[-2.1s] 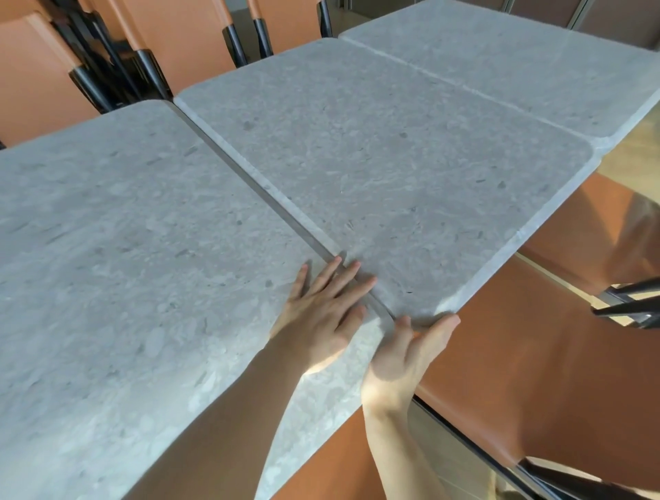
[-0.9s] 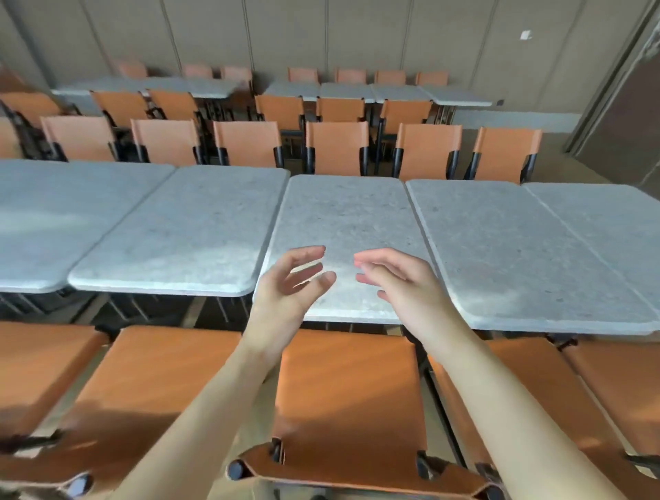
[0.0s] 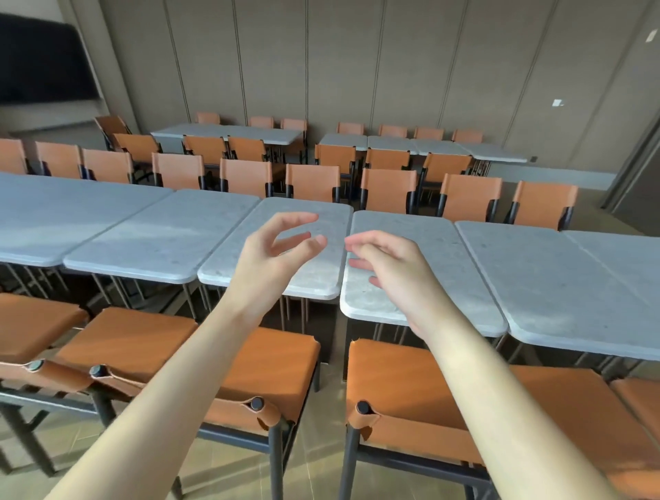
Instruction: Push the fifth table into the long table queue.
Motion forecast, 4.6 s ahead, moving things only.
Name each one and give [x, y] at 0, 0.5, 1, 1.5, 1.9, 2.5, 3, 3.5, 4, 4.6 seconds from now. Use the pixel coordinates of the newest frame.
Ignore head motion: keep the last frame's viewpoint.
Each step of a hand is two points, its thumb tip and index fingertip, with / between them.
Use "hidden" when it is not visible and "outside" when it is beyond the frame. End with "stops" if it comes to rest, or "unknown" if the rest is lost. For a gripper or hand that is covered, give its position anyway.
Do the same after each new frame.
gray stone-pattern table: [287, 245] [287, 245] [287, 245] [287, 245] [287, 245] [287, 245] [287, 245] [287, 245] [298, 259] [299, 255]
left hand: [323, 235]/[322, 213] [167, 265]/[176, 248] [110, 265]/[123, 258] [173, 222]/[183, 219] [202, 225]/[211, 222] [207, 232]/[213, 231] [211, 256]/[216, 254] [225, 294]/[241, 290] [241, 296]/[257, 274] [232, 290]/[253, 271]
right hand: [358, 243]/[341, 238] [236, 273]/[223, 270] [188, 261]/[175, 259] [247, 213]/[237, 211] [261, 213]/[253, 212] [252, 222]/[247, 221] [263, 257]/[259, 256] [267, 287]/[277, 271] [280, 302]/[290, 274] [298, 303]/[296, 277]

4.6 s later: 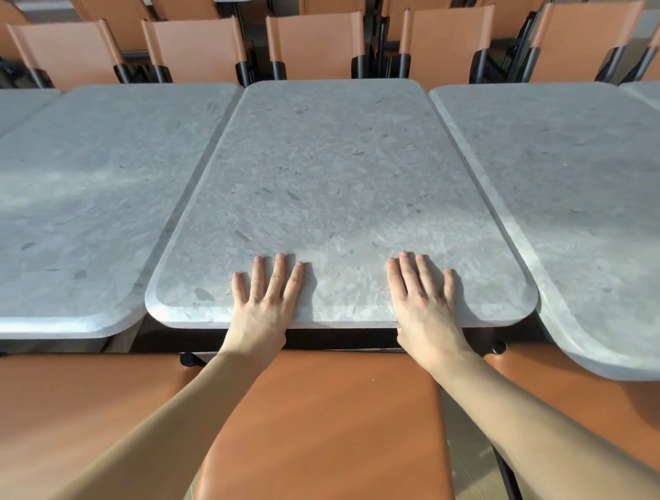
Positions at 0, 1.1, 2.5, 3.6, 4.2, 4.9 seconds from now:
gray stone-pattern table: [338, 191] [333, 198] [331, 215] [335, 233] [334, 242] [333, 251]
left hand: [252, 329]/[291, 268] [264, 325]/[288, 263] [257, 355]/[284, 292] [252, 391]/[281, 323] [251, 406]/[280, 336] [251, 417]/[277, 351]
right hand: [424, 333]/[401, 267] [412, 329]/[399, 259] [420, 361]/[407, 291] [431, 402]/[413, 322] [439, 419]/[416, 334] [434, 434]/[419, 352]

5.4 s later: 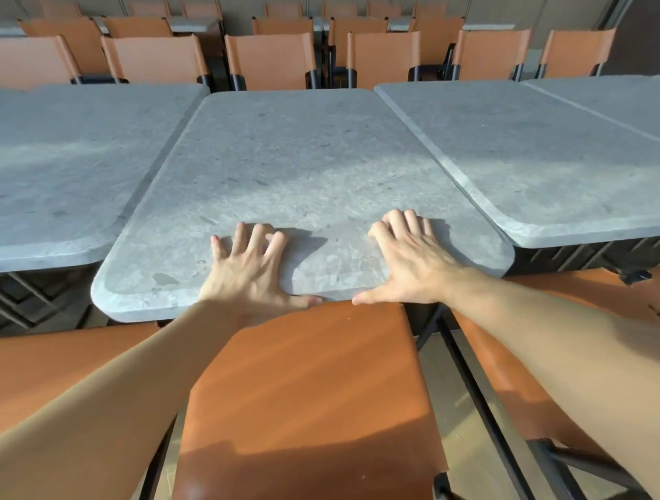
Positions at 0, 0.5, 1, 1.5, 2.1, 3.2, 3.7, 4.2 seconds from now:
gray stone-pattern table: [299, 186] [297, 187] [296, 185] [292, 184] [288, 174] [322, 150] [350, 158] [347, 155]
left hand: [324, 303]/[283, 248] [321, 305]/[308, 225] [321, 305]/[311, 223] [320, 293]/[313, 217] [316, 267]/[306, 199] [432, 188]/[458, 168] [441, 181]/[458, 173] [439, 183]/[457, 172]
right hand: [351, 303]/[375, 245] [352, 300]/[357, 214] [351, 299]/[355, 214] [349, 287]/[353, 207] [344, 262]/[349, 193] unknown

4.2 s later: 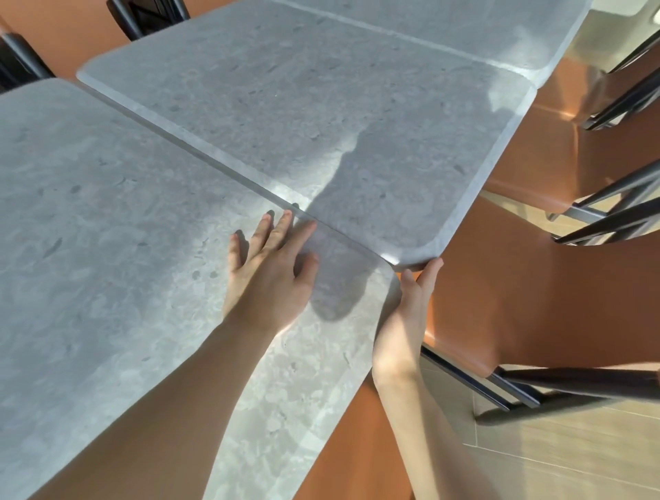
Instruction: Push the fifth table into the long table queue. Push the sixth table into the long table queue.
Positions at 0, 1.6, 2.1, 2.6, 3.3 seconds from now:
gray stone-pattern table: [134, 273] [30, 316] stops
orange chair with black frame: [356, 459] outside outside outside outside
right hand: [408, 271]/[441, 252] outside outside outside outside

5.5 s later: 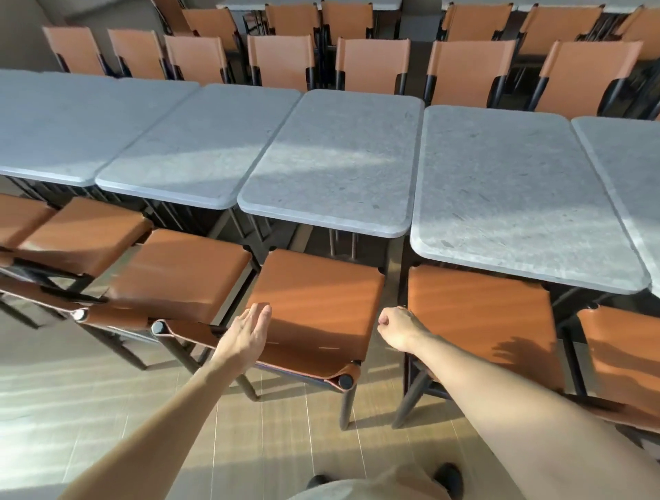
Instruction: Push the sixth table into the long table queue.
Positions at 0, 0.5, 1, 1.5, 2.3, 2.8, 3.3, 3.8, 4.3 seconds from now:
left hand: [256, 317]/[264, 304] [225, 304]/[233, 298] [263, 261]/[259, 261] [287, 262]/[285, 258] [261, 257]/[266, 226] [287, 231]/[297, 194] [291, 225]/[308, 197] [290, 218]/[305, 193] [290, 216]/[306, 193]
right hand: [382, 323]/[380, 325] [333, 308]/[334, 306] [337, 275]/[338, 278] [338, 252]/[342, 261] [322, 262]/[337, 252] [343, 238]/[358, 201] [343, 244]/[355, 207] [353, 239]/[358, 207] [354, 233]/[353, 201]

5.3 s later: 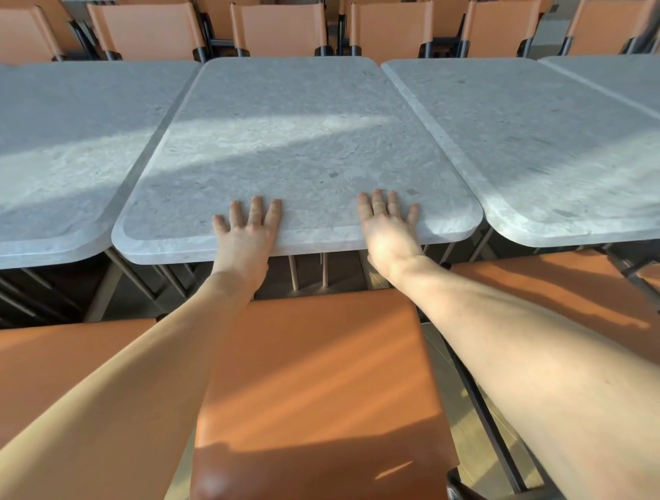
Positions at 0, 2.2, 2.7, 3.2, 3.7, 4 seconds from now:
gray stone-pattern table: [296, 147] [355, 117] [353, 113] [345, 118] [303, 132] [297, 130]
left hand: [249, 257]/[271, 196] [453, 184]/[478, 169] [454, 177]/[478, 168] [449, 183]/[475, 172] [327, 199]/[322, 203] [257, 283]/[268, 214]
right hand: [386, 243]/[368, 190] [497, 222]/[545, 245] unknown

